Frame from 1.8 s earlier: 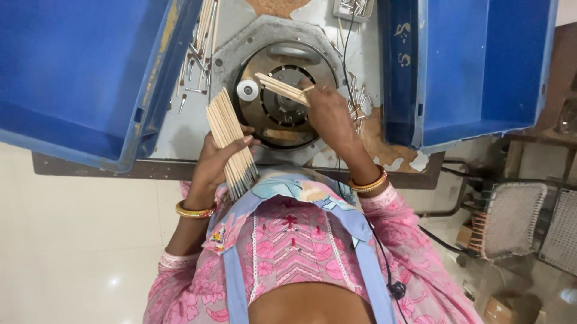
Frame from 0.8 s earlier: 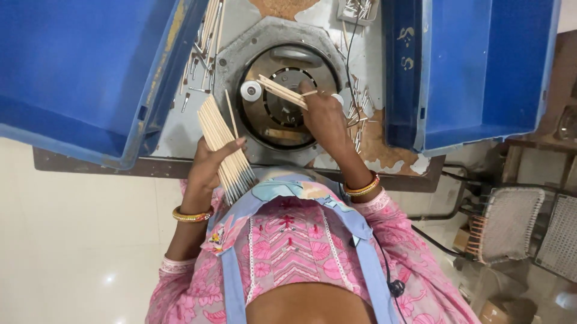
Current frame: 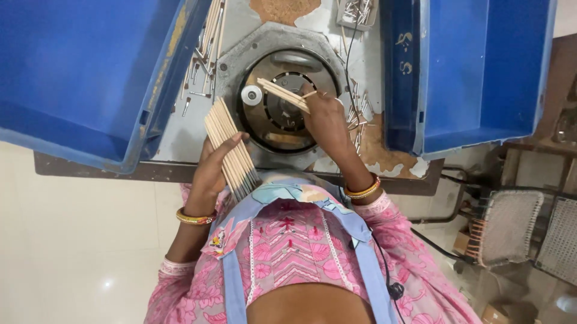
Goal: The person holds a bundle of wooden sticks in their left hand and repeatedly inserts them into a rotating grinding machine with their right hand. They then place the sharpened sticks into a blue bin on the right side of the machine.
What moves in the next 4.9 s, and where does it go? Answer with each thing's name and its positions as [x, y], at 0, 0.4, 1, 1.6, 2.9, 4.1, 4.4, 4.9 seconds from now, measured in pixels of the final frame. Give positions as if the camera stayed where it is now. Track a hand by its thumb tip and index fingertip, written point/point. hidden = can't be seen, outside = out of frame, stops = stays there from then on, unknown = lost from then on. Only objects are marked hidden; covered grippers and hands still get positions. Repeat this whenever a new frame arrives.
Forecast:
small bundle of wooden brush sticks: [288, 96] [278, 118] [331, 96] [274, 121] [290, 98] [271, 129] [290, 100] [284, 112]
left hand: [239, 139]/[239, 133] [257, 153]/[252, 136] [245, 143]/[243, 138] [254, 157]/[250, 141] [244, 147]/[241, 139] [258, 158]/[253, 142] [243, 146]/[242, 139] [255, 152]/[251, 138]
right hand: [307, 105]/[301, 88] [285, 120]/[288, 106] [328, 103]/[325, 95] [285, 126]/[284, 116] [309, 109]/[303, 88] [283, 136]/[280, 121] [315, 108]/[309, 94] [284, 123]/[285, 106]

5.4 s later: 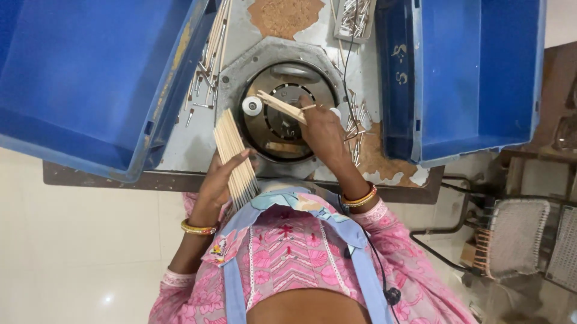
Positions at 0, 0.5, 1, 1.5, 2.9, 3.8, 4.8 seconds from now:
large bundle of wooden brush sticks: [236, 160] [249, 157] [231, 160] [238, 153] [249, 151] [251, 155] [243, 154]
small bundle of wooden brush sticks: [287, 108] [282, 141] [287, 105] [297, 100] [276, 142] [274, 148] [344, 116]
left hand: [246, 154]/[244, 147] [264, 158]/[261, 145] [245, 155]/[243, 149] [255, 151]/[252, 142] [264, 160]/[262, 143] [263, 160]/[261, 149] [261, 154]/[257, 141]
right hand: [305, 118]/[302, 102] [281, 153]/[281, 137] [301, 115]/[299, 100] [317, 107]/[315, 96] [283, 141]/[289, 125] [280, 149]/[285, 135] [308, 134]/[311, 125]

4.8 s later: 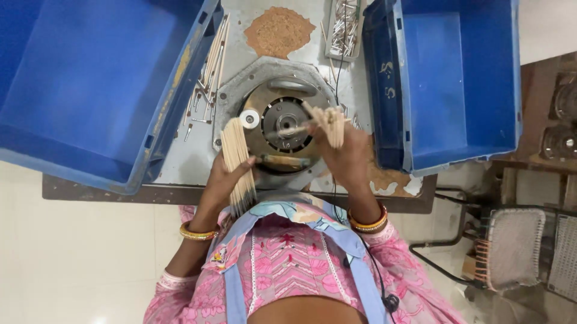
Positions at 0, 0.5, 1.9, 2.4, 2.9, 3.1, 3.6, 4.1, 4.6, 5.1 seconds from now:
large bundle of wooden brush sticks: [238, 166] [234, 166] [239, 170] [245, 169] [231, 176] [236, 170] [237, 169] [245, 162] [254, 159] [252, 158]
small bundle of wooden brush sticks: [332, 126] [290, 116] [285, 126] [269, 165] [286, 127] [292, 134] [288, 121] [306, 126] [298, 137] [300, 141]
left hand: [255, 165]/[252, 153] [249, 169]/[250, 161] [248, 162]/[247, 155] [260, 174]/[257, 163] [247, 171]/[244, 163] [254, 170]/[250, 163] [252, 165]/[250, 156] [262, 164]/[261, 154] [276, 165]/[270, 153] [275, 164]/[268, 150]
right hand: [299, 144]/[302, 136] [294, 130]/[291, 112] [306, 132]/[298, 114] [280, 165]/[280, 150] [297, 133]/[297, 116] [289, 141]/[290, 123] [306, 130]/[299, 111] [292, 137]/[295, 138] [285, 128]/[286, 123] [294, 125]/[290, 115]

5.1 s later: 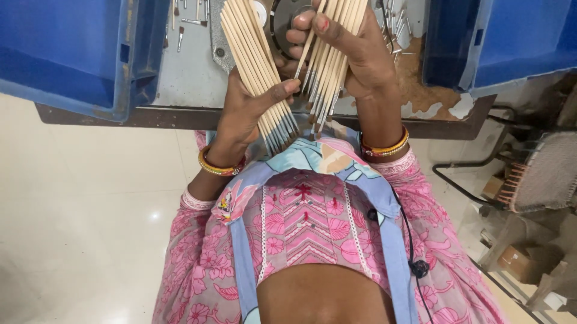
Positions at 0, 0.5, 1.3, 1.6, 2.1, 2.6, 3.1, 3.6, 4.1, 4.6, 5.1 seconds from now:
large bundle of wooden brush sticks: [260, 76] [258, 77] [260, 75] [250, 80] [250, 90] [226, 93] [222, 93] [223, 83] [230, 94] [229, 96] [252, 89]
small bundle of wooden brush sticks: [333, 52] [334, 52] [334, 53] outside [512, 46] stops
small bundle of wooden brush sticks: hidden hidden hidden hidden hidden [396, 42] [323, 8] [313, 2] [317, 20] [299, 22] [283, 71]
left hand: [292, 85]/[282, 64] [292, 87]/[280, 63] [291, 82]/[280, 61] [266, 81]/[261, 59] [272, 100]/[269, 84] [242, 102]/[242, 81] [242, 102]/[242, 91] [245, 90]/[235, 71] [250, 104]/[247, 89] [243, 96]/[242, 82] [264, 101]/[262, 82]
right hand: [324, 22]/[318, 5] [318, 29]/[319, 18] [329, 18]/[327, 16] [539, 11]/[549, 4] [385, 22]/[391, 15] [421, 25]/[403, 28] [307, 23]/[306, 24] [327, 34]/[319, 30] [296, 50]/[293, 50] [321, 38]/[319, 25] [300, 79]/[298, 68]

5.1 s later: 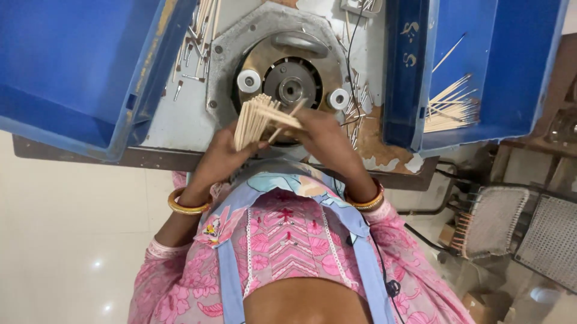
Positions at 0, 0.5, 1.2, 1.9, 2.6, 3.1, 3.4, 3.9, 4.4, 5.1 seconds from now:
large bundle of wooden brush sticks: [251, 131] [228, 137] [228, 130] [249, 124] [251, 126] [255, 126] [255, 125] [230, 130] [226, 127] [235, 129]
small bundle of wooden brush sticks: [281, 117] [288, 88] [290, 79] [300, 107] [299, 111] [299, 109] [300, 109] [312, 105] [389, 123] [277, 118]
left hand: [260, 140]/[259, 125] [244, 135]/[241, 127] [243, 133]/[241, 122] [274, 138]/[267, 124] [279, 142]/[268, 123] [279, 139]/[270, 123] [279, 138]/[270, 122] [249, 139]/[246, 126] [243, 138]/[242, 117] [253, 143]/[250, 131]
right hand: [294, 123]/[293, 115] [304, 94]/[301, 85] [310, 97]/[306, 76] [301, 89]/[289, 90] [302, 91]/[293, 82] [307, 86]/[293, 85] [306, 85]/[299, 89] [286, 120]/[279, 119] [348, 98]/[343, 96] [291, 124]/[283, 110]

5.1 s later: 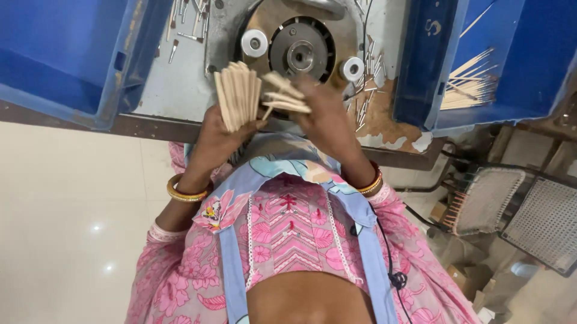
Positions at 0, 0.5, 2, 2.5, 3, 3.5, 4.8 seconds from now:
large bundle of wooden brush sticks: [238, 106] [226, 106] [233, 100] [240, 102] [230, 106] [238, 106] [236, 106]
small bundle of wooden brush sticks: [287, 95] [296, 53] [301, 55] [285, 90] [298, 51] [319, 71] [299, 51]
left hand: [258, 123]/[255, 109] [241, 112]/[238, 97] [249, 103]/[244, 86] [262, 121]/[259, 112] [241, 110]/[239, 97] [258, 112]/[254, 98] [253, 113]/[253, 103]
right hand: [302, 103]/[294, 87] [313, 72]/[310, 48] [327, 72]/[323, 54] [293, 106]/[288, 86] [316, 69]/[315, 49] [315, 94]/[319, 82] [316, 70]/[314, 47]

